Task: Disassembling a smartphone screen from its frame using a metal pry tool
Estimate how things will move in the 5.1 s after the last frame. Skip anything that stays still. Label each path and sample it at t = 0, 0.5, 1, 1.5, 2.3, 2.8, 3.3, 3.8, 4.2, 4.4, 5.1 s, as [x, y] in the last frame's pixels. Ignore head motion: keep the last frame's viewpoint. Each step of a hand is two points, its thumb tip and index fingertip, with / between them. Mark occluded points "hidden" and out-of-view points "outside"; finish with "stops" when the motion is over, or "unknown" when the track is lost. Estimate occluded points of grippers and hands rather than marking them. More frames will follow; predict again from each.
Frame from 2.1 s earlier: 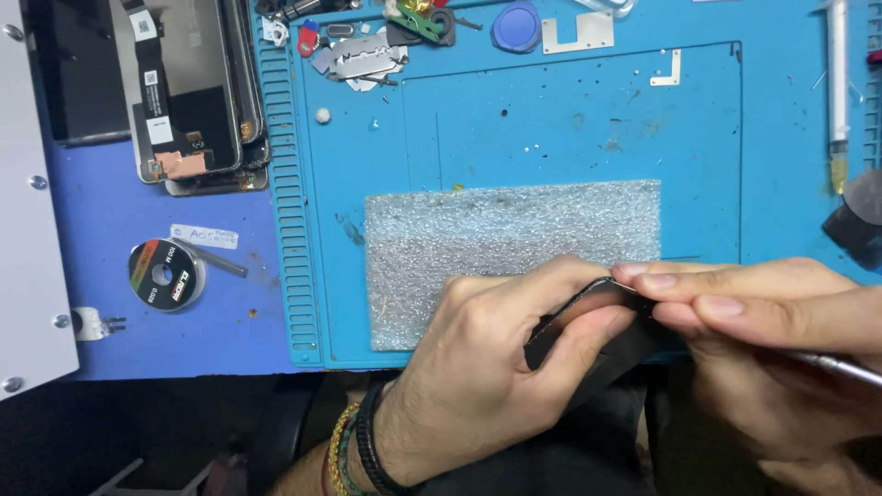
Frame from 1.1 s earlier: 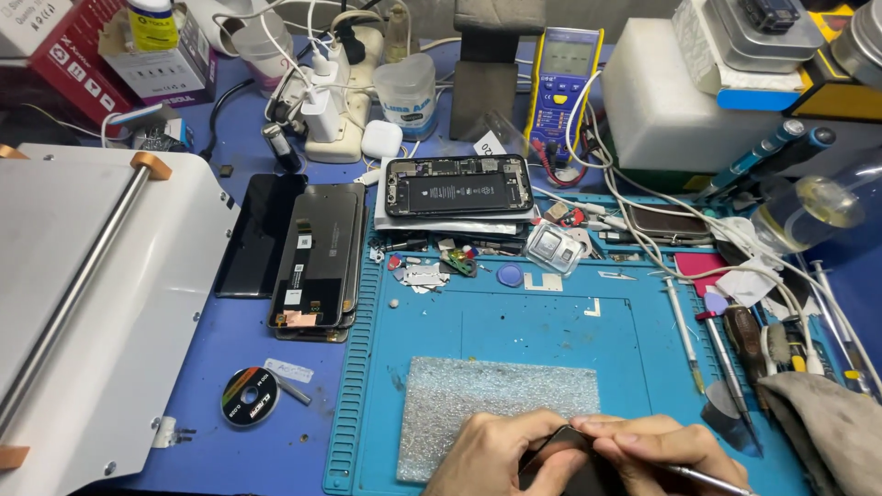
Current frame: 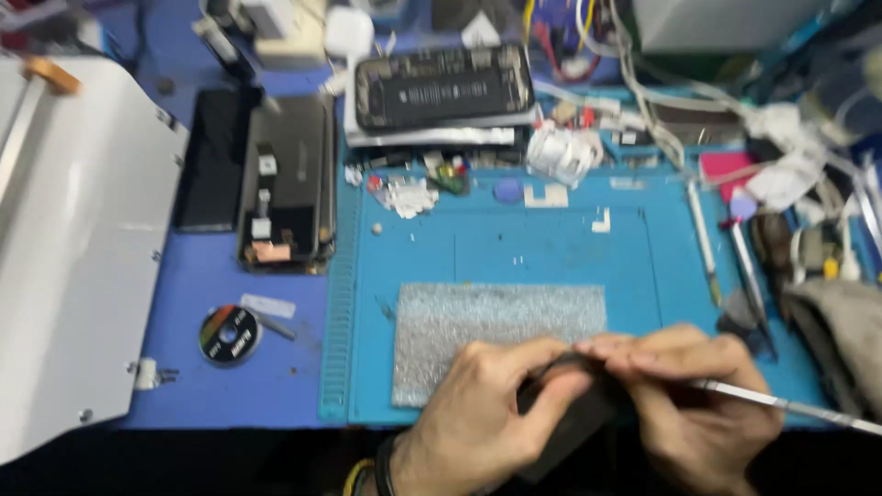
black smartphone screen panel: [568, 411] [568, 392] stops
metal pry tool with silver handle: [737, 393] [718, 381] [712, 375] [691, 374] [711, 371] [706, 384] [711, 359] stops
left hand: [580, 377]/[578, 378] [585, 365]/[583, 358] [583, 363]/[581, 359] [580, 367]/[582, 361] [584, 372]/[577, 370] [583, 372]/[581, 366] [587, 372]/[580, 370] stops
right hand: [611, 370]/[640, 373] [614, 350]/[643, 368] [622, 350]/[628, 371] [711, 377]/[630, 371] [627, 355]/[636, 368] [628, 379]/[624, 380] [632, 343]/[640, 354] [626, 351]/[644, 357] [637, 344]/[656, 349] [635, 342]/[654, 350] [626, 348]/[639, 359]

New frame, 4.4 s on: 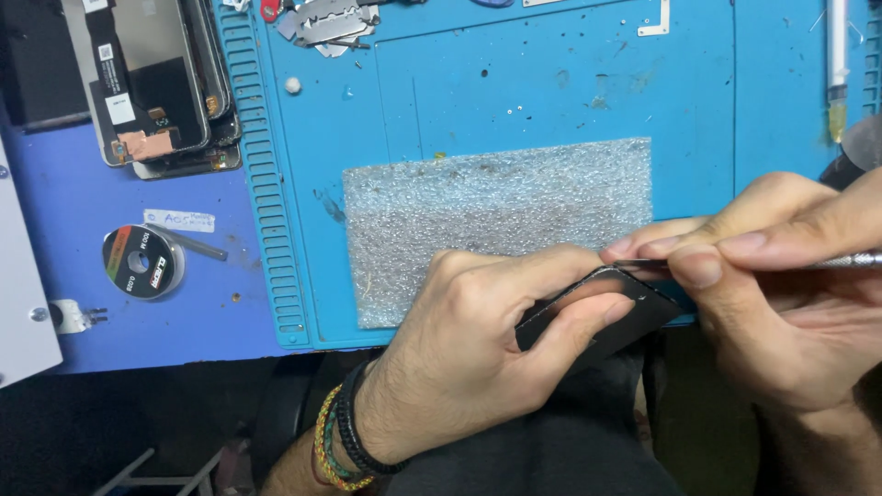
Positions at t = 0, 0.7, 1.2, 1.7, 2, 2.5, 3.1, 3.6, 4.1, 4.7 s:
metal pry tool with silver handle: [813, 260] [807, 265] [819, 270] [820, 267] [816, 259] [815, 264] [816, 251] [812, 212] [816, 214] [805, 203]
left hand: [616, 299]/[600, 303] [614, 300]/[602, 303] [614, 299]/[604, 297] [614, 302]/[606, 300] [615, 303]/[609, 296] [614, 300]/[607, 296] [618, 303]/[609, 297] [621, 311]/[609, 295] [619, 305]/[611, 285] [629, 307]/[631, 285]
right hand: [689, 241]/[719, 255] [674, 252]/[693, 267] [688, 248]/[727, 263] [695, 251]/[716, 265] [695, 247]/[715, 259] [687, 251]/[732, 255] [690, 241]/[745, 246] [680, 235]/[741, 215] [701, 234]/[755, 215] [678, 223]/[732, 218]

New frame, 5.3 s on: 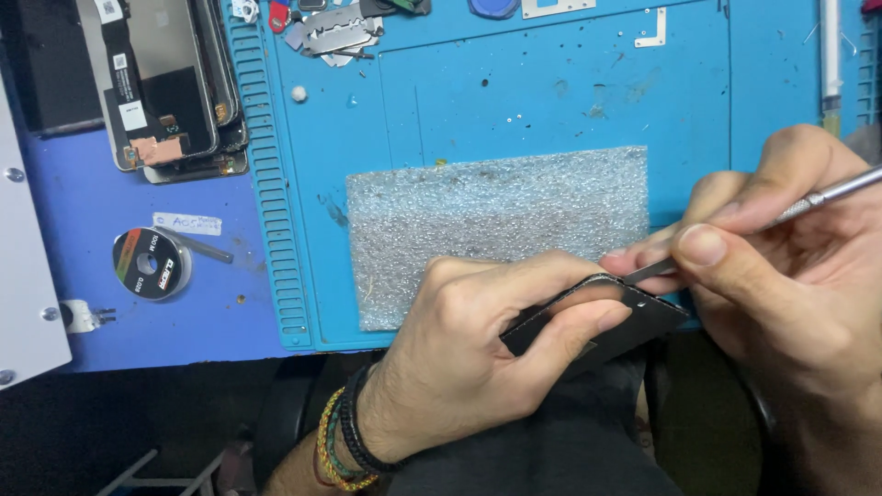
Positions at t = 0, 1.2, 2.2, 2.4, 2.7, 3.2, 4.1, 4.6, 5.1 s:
metal pry tool with silver handle: [797, 208] [793, 215] [807, 241] [806, 242] [794, 241] [792, 239] [797, 234] stops
right hand: [682, 237]/[732, 222] [676, 242]/[723, 227] [677, 241]/[740, 232] [672, 245]/[736, 237] [664, 244]/[721, 235] [666, 247]/[727, 234] [674, 245]/[734, 236] stops

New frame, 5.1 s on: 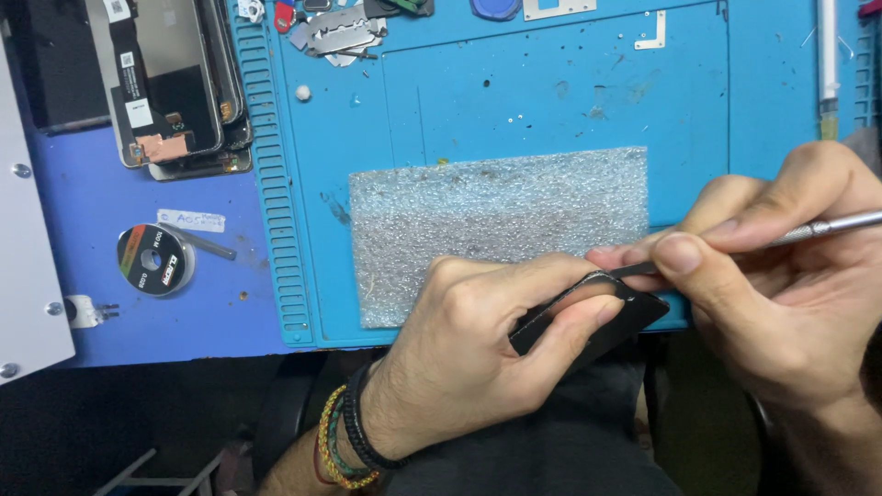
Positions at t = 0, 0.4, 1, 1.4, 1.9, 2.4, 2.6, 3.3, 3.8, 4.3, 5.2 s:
black smartphone screen panel: [576, 331] [577, 330] [577, 333] [575, 334] [576, 333] [576, 332] [578, 333] [579, 334] [578, 343] [567, 371] [507, 305]
metal pry tool with silver handle: [794, 234] [795, 234] [802, 234] [790, 242] [791, 237] [798, 235] [791, 240] [787, 241] [782, 243] [818, 261] [753, 388]
left hand: [607, 302]/[608, 292] [606, 303]/[607, 290] [610, 306]/[610, 291] [607, 304]/[608, 294] [607, 305]/[607, 295] [608, 309]/[613, 290] [612, 306]/[608, 296] [609, 309]/[599, 313] [616, 322]/[571, 336] [623, 337]/[578, 350] [592, 331]/[545, 254]
right hand: [665, 243]/[726, 238] [667, 243]/[726, 238] [678, 243]/[742, 234] [666, 250]/[724, 237] [660, 249]/[722, 240] [666, 242]/[729, 237] [662, 250]/[724, 242] [663, 250]/[725, 241] [638, 258]/[704, 258] outside/[776, 236] [616, 274]/[633, 263]

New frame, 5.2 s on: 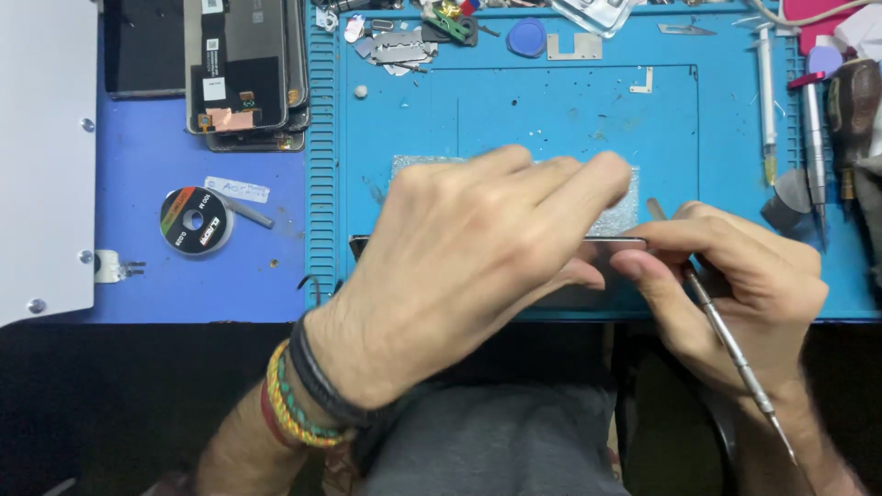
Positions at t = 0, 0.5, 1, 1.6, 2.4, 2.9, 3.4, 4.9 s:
black smartphone screen panel: [531, 269] [498, 266] [489, 243] [480, 241] [482, 240] [481, 239] [479, 240] [474, 253]
metal pry tool with silver handle: [725, 335] [764, 268] [732, 211] [733, 229] [716, 222] [715, 230] [708, 231] [675, 217]
left hand: [599, 293]/[579, 205] [543, 233]/[523, 197] [585, 276]/[579, 215] [561, 265]/[566, 229] [557, 273]/[569, 219] [554, 273]/[569, 218] [552, 278]/[566, 220] [553, 247]/[559, 231]
right hand: [619, 248]/[632, 242] [694, 211]/[739, 184] [691, 204]/[714, 195] [698, 226]/[720, 201] [675, 219]/[704, 208] [681, 221]/[713, 210] [674, 224]/[706, 213] [619, 214]/[644, 218]

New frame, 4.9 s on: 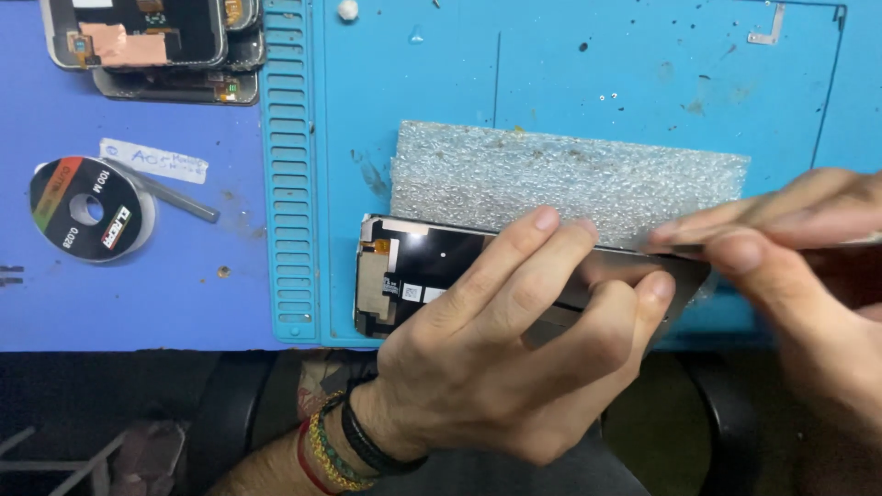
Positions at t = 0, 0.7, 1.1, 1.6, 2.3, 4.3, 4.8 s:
black smartphone screen panel: [526, 289] [541, 290] [520, 288] [473, 295] [470, 286] [498, 297] [503, 297]
metal pry tool with silver handle: [820, 245] [805, 234] [805, 226] [744, 196] [728, 210] hidden hidden
left hand: [663, 300]/[673, 273] [660, 378]/[614, 186] [567, 359]/[476, 190] [525, 371]/[443, 208] [498, 351]/[446, 215] [546, 366]/[461, 210] [544, 364]/[458, 213]
right hand: [724, 227]/[764, 238] [730, 216]/[777, 211] [739, 214]/[779, 204] [647, 204]/[664, 209] [678, 205]/[714, 202] unknown

